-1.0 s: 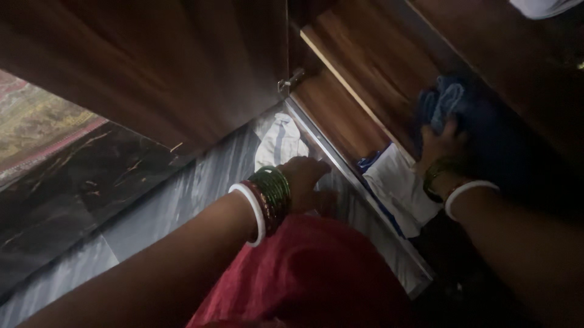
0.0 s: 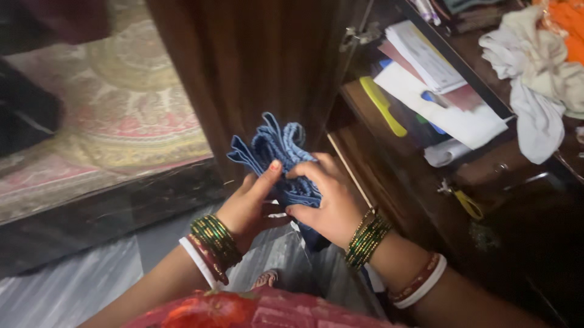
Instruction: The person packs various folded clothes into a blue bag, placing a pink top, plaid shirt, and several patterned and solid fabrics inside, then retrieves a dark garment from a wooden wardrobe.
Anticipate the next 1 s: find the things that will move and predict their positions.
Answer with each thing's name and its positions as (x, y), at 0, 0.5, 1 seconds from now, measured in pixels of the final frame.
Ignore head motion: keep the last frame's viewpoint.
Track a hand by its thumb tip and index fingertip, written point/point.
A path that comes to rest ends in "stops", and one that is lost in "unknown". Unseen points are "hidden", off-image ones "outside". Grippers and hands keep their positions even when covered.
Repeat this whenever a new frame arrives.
folded blue denim jeans: (285, 178) (214, 209) (206, 213)
left hand: (274, 167)/(282, 175) (208, 190)/(218, 182) (186, 199)/(186, 191)
right hand: (289, 209)/(292, 174) (228, 251)/(221, 216) (225, 230)/(228, 208)

